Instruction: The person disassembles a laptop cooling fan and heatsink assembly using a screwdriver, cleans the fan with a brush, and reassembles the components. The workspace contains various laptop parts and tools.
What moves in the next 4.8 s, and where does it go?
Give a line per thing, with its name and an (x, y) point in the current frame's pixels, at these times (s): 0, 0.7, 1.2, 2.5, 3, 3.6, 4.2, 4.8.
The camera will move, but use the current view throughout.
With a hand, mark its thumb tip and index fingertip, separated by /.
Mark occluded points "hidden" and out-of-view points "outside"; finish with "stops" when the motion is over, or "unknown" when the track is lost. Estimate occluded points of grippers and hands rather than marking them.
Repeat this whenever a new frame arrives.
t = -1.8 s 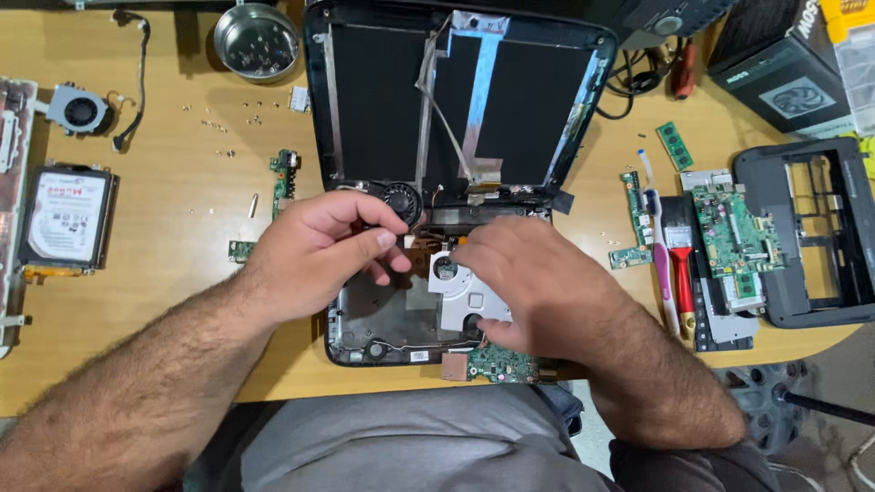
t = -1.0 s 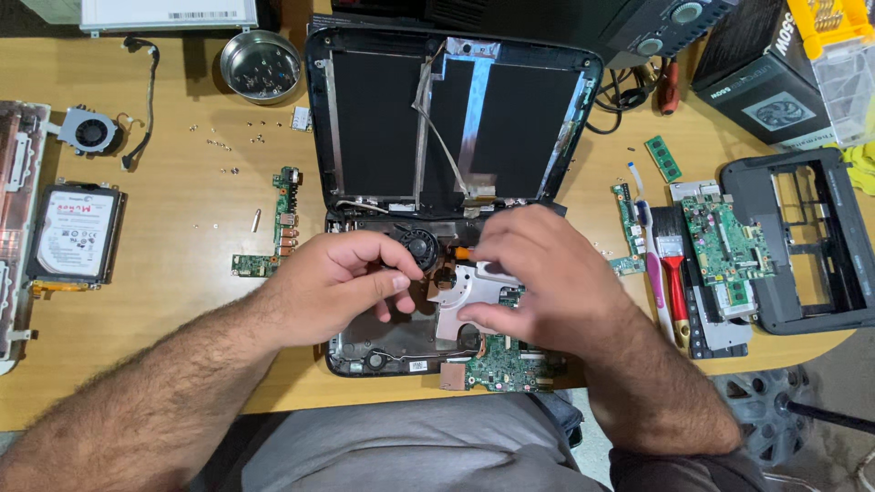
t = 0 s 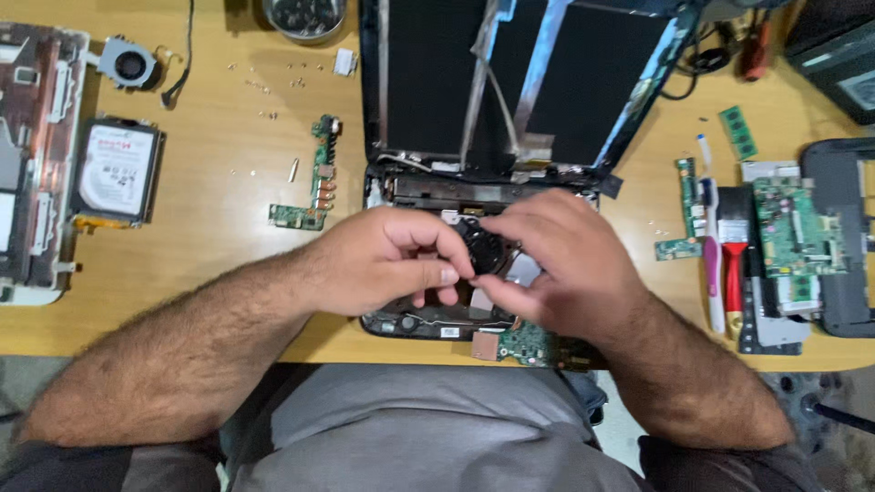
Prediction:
black laptop cooling fan: (481, 247) (475, 247) (475, 250) (471, 238) (434, 175) (486, 253) (483, 245) (479, 248)
left hand: (452, 274)/(468, 272) (367, 260)/(383, 257) (416, 257)/(420, 242) (438, 264)/(464, 208) (416, 214)/(418, 142) (457, 277)/(479, 220) (461, 280)/(474, 215) (464, 290)/(472, 222)
right hand: (480, 277)/(478, 226) (473, 277)/(486, 224) (470, 277)/(483, 224) (497, 279)/(508, 196) (513, 292)/(510, 243) (476, 286)/(492, 220) (487, 273)/(503, 222) (486, 265)/(505, 241)

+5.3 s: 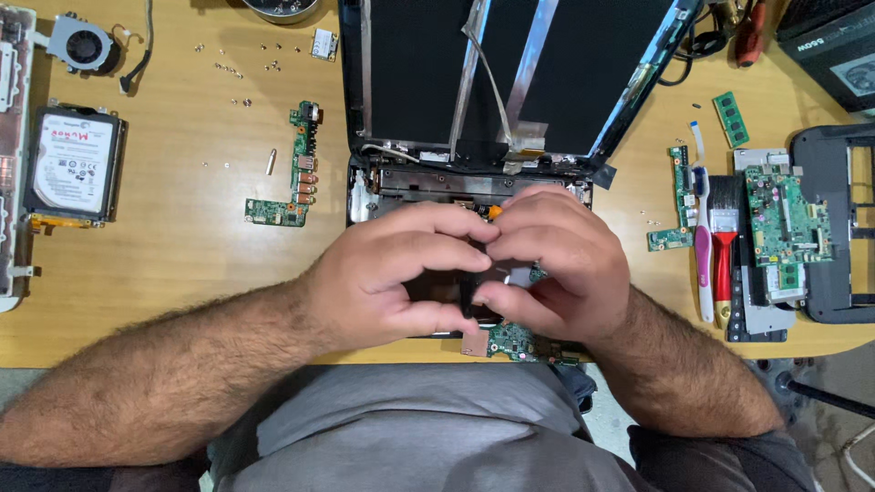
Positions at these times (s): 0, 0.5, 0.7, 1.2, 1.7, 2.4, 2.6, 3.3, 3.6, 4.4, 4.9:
black laptop cooling fan: (476, 280) (481, 268) (483, 268) (454, 244) (421, 181) (424, 186) (426, 186) (431, 189) (430, 189) (439, 188) (455, 225)
red-handled paintbrush: (723, 246) (723, 246) (723, 246) (723, 246) (723, 246) (728, 243) (727, 243) (742, 239) (767, 231) (620, 221) (536, 279)
left hand: (475, 329)/(485, 260) (475, 293)/(478, 225) (474, 298)/(467, 254) (439, 280)/(446, 226) (391, 192)/(410, 169) (395, 199)/(398, 191) (397, 199)/(399, 194) (404, 202)/(398, 204) (404, 201)/(400, 204) (426, 235)/(437, 112) (432, 258)/(454, 195)
right hand: (478, 292)/(485, 256) (507, 283)/(512, 237) (501, 281)/(499, 234) (516, 259)/(528, 220) outside (747, 263)/(736, 254) (727, 268)/(725, 269) (742, 266)/(745, 255) (766, 262)/(758, 251) (588, 237)/(644, 253) (541, 317)/(526, 283)

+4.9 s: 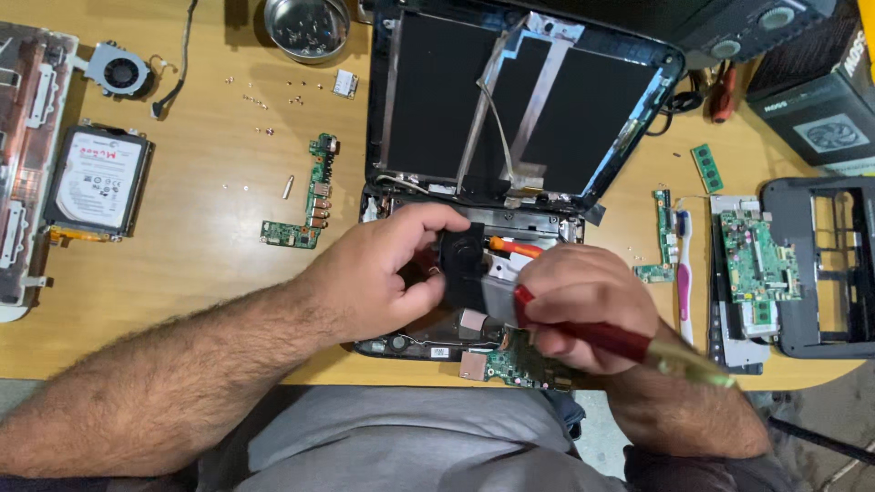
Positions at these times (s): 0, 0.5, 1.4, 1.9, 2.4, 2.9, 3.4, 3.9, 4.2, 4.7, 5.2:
black laptop cooling fan: (462, 254) (467, 270) (470, 274) (467, 278) (466, 276) (465, 276) (464, 265) (462, 269) (463, 266) stops
red-handled paintbrush: (540, 307) (546, 305) (549, 329) (527, 335) (563, 313) (580, 326) (614, 294) (564, 336) (553, 330) (554, 317) (564, 310)
left hand: (440, 284)/(463, 226) (451, 308)/(475, 241) (457, 306)/(476, 241) (445, 309)/(479, 247) (465, 319)/(480, 248) (452, 318)/(476, 244) (454, 305)/(475, 232) (453, 309)/(475, 238) (452, 304)/(473, 234) (447, 295)/(467, 226) (446, 297)/(466, 227)
right hand: (545, 343)/(532, 312) (539, 348)/(539, 302) (533, 363)/(529, 338) (497, 359)/(509, 348) (562, 352)/(555, 323) (591, 377)/(573, 342) (601, 308)/(590, 312) (562, 361)/(556, 351) (552, 362)/(535, 351) (556, 345)/(533, 333) (558, 342)/(541, 319)

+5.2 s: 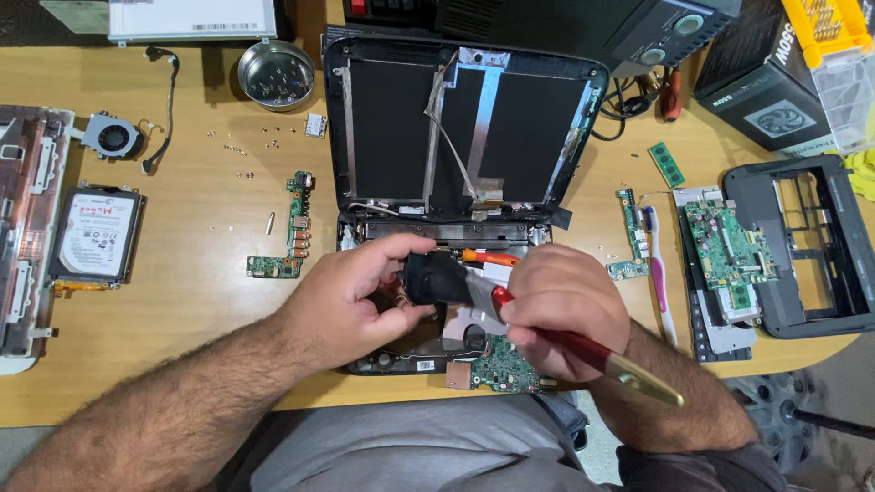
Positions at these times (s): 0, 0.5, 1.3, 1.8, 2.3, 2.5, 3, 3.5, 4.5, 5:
black laptop cooling fan: (428, 277) (436, 289) (434, 287) (438, 294) (427, 282) (436, 298) (430, 287) (435, 293) (427, 274) (431, 277)
red-handled paintbrush: (517, 309) (501, 339) (496, 345) (508, 324) (509, 333) (505, 327) (513, 326) (502, 335) (597, 306) (567, 310)
left hand: (420, 312)/(431, 245) (421, 320)/(438, 255) (420, 314)/(444, 246) (425, 325)/(450, 258) (413, 316)/(432, 248) (417, 334)/(447, 270) (419, 323)/(439, 253) (414, 326)/(442, 261) (409, 308)/(433, 240) (404, 312)/(435, 242)
right hand: (513, 339)/(498, 320) (497, 372)/(481, 353) (491, 380)/(480, 362) (502, 357)/(489, 336) (504, 360)/(491, 344) (499, 358)/(491, 344) (514, 353)/(496, 341) (495, 367)/(484, 346) (628, 344)/(629, 312) (578, 346)/(566, 320)

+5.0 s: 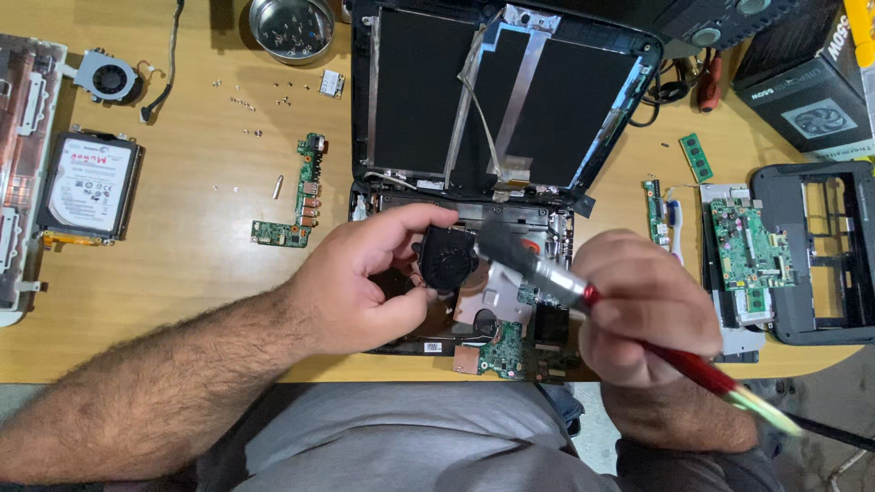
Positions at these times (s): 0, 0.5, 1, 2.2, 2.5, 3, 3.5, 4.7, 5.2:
black laptop cooling fan: (447, 257) (446, 257) (447, 259) (444, 270) (427, 267) (437, 256) (442, 257) (443, 255) (421, 236)
red-handled paintbrush: (602, 305) (536, 336) (584, 309) (523, 300) (499, 315) (553, 291) (604, 267) (557, 274) (534, 292)
left hand: (417, 292)/(454, 220) (424, 291)/(452, 222) (418, 291)/(453, 219) (443, 308)/(462, 231) (432, 306)/(454, 228) (432, 282)/(440, 229) (431, 285)/(448, 226) (413, 269)/(460, 237) (405, 252)/(443, 222)
right hand: (613, 345)/(599, 315) (554, 371)/(526, 345) (613, 341)/(593, 317) (508, 318)/(518, 303) (482, 331)/(485, 323) (546, 301)/(545, 295) (609, 298)/(606, 270) (549, 329)/(546, 295) (535, 323)/(534, 300)

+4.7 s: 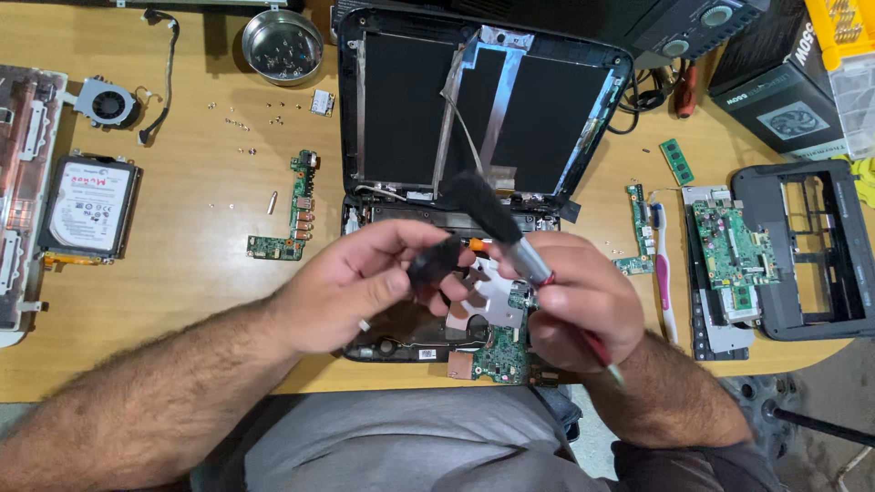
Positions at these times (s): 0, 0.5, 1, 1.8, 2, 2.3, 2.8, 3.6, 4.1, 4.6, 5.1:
black laptop cooling fan: (433, 262) (413, 246) (421, 262) (433, 273) (433, 269) (432, 269) (442, 301) (443, 293) (439, 279) (437, 278) (438, 271)
red-handled paintbrush: (541, 277) (520, 295) (535, 304) (526, 302) (535, 310) (542, 292) (502, 276) (496, 286) (523, 277) (512, 281) (565, 282)
left hand: (405, 277)/(450, 245) (397, 261)/(434, 231) (408, 296)/(441, 246) (413, 307)/(443, 257) (430, 295)/(451, 257) (416, 296)/(438, 260) (438, 333)/(452, 265) (437, 330)/(448, 259) (424, 315)/(437, 244) (425, 308)/(437, 242) (421, 300)/(436, 235)
right hand: (536, 330)/(531, 298) (522, 325)/(520, 303) (532, 336)/(531, 318) (528, 333)/(517, 317) (541, 335)/(529, 325) (551, 332)/(537, 305) (455, 319)/(463, 300) (474, 319)/(462, 313) (481, 312)/(488, 295) (476, 342)/(488, 317) (570, 359)/(546, 302)

